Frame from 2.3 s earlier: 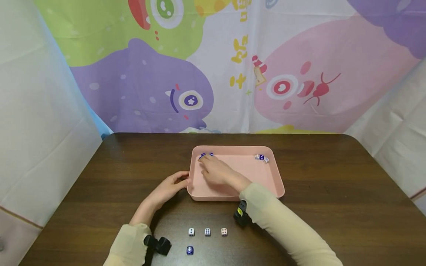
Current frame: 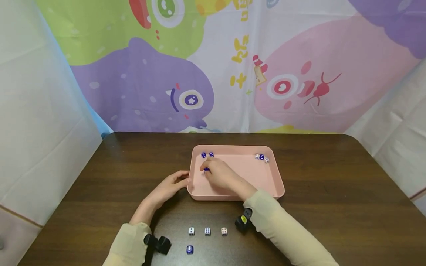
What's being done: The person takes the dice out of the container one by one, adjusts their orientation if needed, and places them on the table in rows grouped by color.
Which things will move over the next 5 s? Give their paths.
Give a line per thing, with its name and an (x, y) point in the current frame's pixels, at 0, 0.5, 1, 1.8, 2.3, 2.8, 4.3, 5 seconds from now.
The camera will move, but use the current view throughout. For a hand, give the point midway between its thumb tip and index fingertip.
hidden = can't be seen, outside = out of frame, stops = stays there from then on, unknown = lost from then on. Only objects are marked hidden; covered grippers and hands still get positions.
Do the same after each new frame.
blue die: (206, 169) (210, 172) (212, 179) (213, 199) (209, 213) (206, 228) (206, 247) (205, 248)
right hand: (202, 168) (204, 171) (207, 179) (208, 198) (203, 212) (201, 225) (201, 245) (206, 212)

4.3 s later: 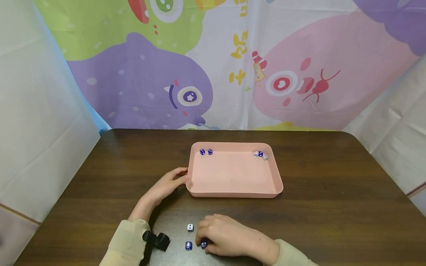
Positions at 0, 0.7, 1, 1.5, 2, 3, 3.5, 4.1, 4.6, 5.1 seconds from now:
blue die: (210, 151) (210, 151) (210, 151) (210, 151) (210, 151) (210, 151) (210, 151) (211, 153) (211, 156) (215, 161)
right hand: (200, 242) (205, 208) (206, 196) (205, 181) (203, 170) (204, 160) (206, 158) (209, 153) (207, 154) (212, 161)

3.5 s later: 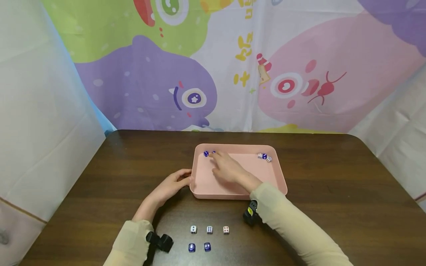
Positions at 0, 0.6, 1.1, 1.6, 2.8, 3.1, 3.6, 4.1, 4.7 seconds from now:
blue die: (214, 153) (214, 154) (215, 158) (219, 163) (222, 176) (223, 177) (224, 182) (225, 187) (227, 194)
right hand: (210, 160) (213, 155) (211, 156) (215, 162) (217, 174) (218, 175) (218, 181) (218, 185) (220, 192)

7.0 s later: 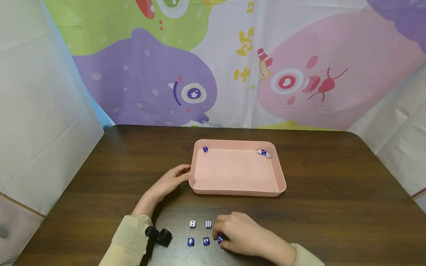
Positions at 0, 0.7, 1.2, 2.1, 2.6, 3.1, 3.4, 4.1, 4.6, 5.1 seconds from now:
blue die: (205, 149) (205, 149) (205, 149) (205, 149) (205, 149) (206, 152) (207, 154) (208, 158) (211, 159) (216, 164)
right hand: (215, 237) (214, 229) (213, 196) (201, 161) (200, 154) (200, 151) (200, 151) (206, 156) (207, 159) (211, 163)

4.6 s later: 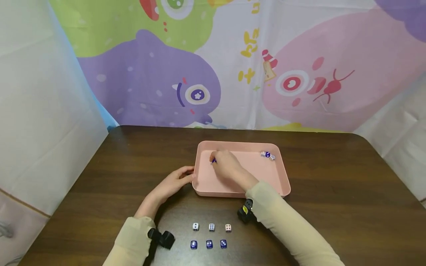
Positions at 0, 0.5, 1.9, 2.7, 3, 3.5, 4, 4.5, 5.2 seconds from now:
blue die: (214, 160) (219, 166) (232, 190) (238, 213) (237, 229) (238, 243) stops
right hand: (210, 160) (214, 164) (226, 188) (232, 210) (231, 224) (234, 241) (232, 241) (237, 209) (255, 176)

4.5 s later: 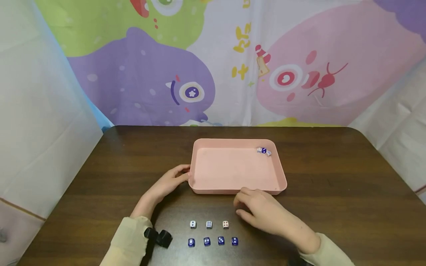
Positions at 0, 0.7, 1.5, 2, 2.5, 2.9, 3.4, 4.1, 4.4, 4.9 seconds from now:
white die: (269, 154) (269, 154) hidden hidden hidden hidden hidden (258, 179) (257, 183) (250, 192)
right hand: (233, 206) (251, 172) (259, 162) (260, 160) (263, 159) (262, 160) (260, 165) (253, 177) (250, 179) (243, 188)

